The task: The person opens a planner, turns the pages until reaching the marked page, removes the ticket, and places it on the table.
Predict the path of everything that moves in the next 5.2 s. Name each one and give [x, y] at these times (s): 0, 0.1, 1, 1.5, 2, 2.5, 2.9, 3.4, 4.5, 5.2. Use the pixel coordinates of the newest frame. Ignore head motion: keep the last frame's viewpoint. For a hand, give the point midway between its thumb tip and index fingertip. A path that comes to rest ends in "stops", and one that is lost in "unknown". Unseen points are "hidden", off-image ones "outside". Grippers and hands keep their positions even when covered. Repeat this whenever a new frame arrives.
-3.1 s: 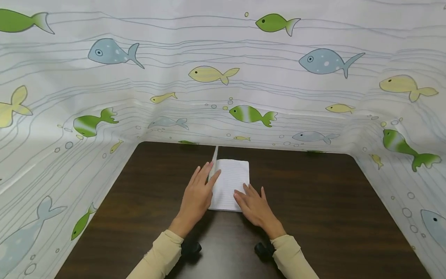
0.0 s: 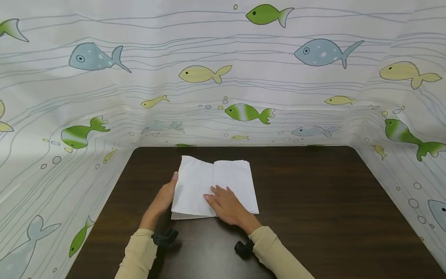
left hand: [177, 181] [179, 187] [179, 194] [181, 197] unknown
right hand: [203, 197] [202, 199] [206, 198] [236, 187] [239, 189] [232, 193] [222, 199] [225, 203] [239, 181] [227, 180]

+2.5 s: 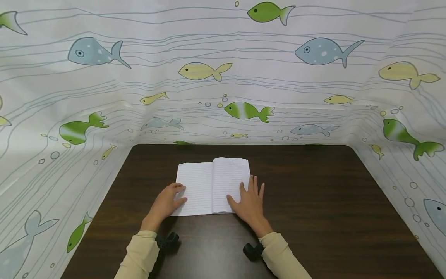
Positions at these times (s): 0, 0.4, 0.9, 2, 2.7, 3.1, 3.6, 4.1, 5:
left hand: [180, 195] [180, 195] [180, 196] [180, 197] [177, 189] [176, 187] [173, 183] [174, 188] [190, 196]
right hand: [231, 191] [221, 196] [223, 201] [238, 179] [226, 178] [215, 185] [204, 200] [206, 202] [208, 202]

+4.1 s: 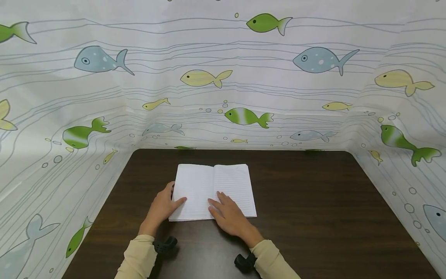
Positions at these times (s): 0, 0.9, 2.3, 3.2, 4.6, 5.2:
left hand: [175, 192] [190, 200] [190, 203] [190, 202] [184, 199] [182, 199]
right hand: [206, 207] [208, 207] [213, 203] [239, 194] [220, 182] [210, 191]

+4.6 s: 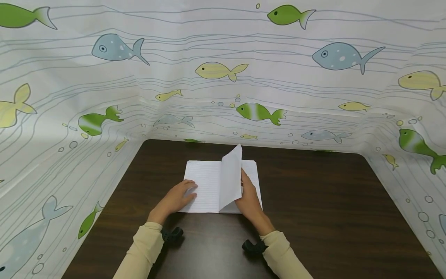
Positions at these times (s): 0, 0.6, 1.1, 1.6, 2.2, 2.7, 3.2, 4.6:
left hand: [192, 192] [190, 192] [189, 191] [183, 180] [195, 200] [199, 201] [199, 200] [183, 198]
right hand: [229, 178] [218, 185] [212, 192] [218, 193] [226, 197] [236, 192] [224, 197] [215, 190]

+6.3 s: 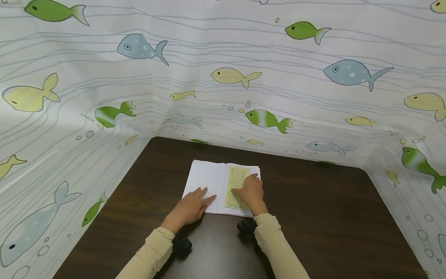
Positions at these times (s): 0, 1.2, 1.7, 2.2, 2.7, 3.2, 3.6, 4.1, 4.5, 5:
yellow paper ticket: [237, 188] [275, 184] [296, 202] stops
right hand: [241, 182] [280, 182] [302, 202] [306, 202] [268, 193] [259, 204] [259, 208] [257, 209] [246, 201] [235, 204]

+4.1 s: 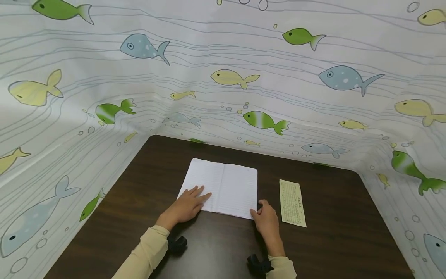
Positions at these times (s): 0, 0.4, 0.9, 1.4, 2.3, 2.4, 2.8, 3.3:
light blue lined planner notebook: [220, 188] [220, 188] [220, 188] [221, 187] [228, 187] [233, 188] [239, 189] [239, 190]
right hand: [253, 208] [242, 200] [231, 202] [235, 203] [238, 202] [241, 199] [255, 189] [239, 201]

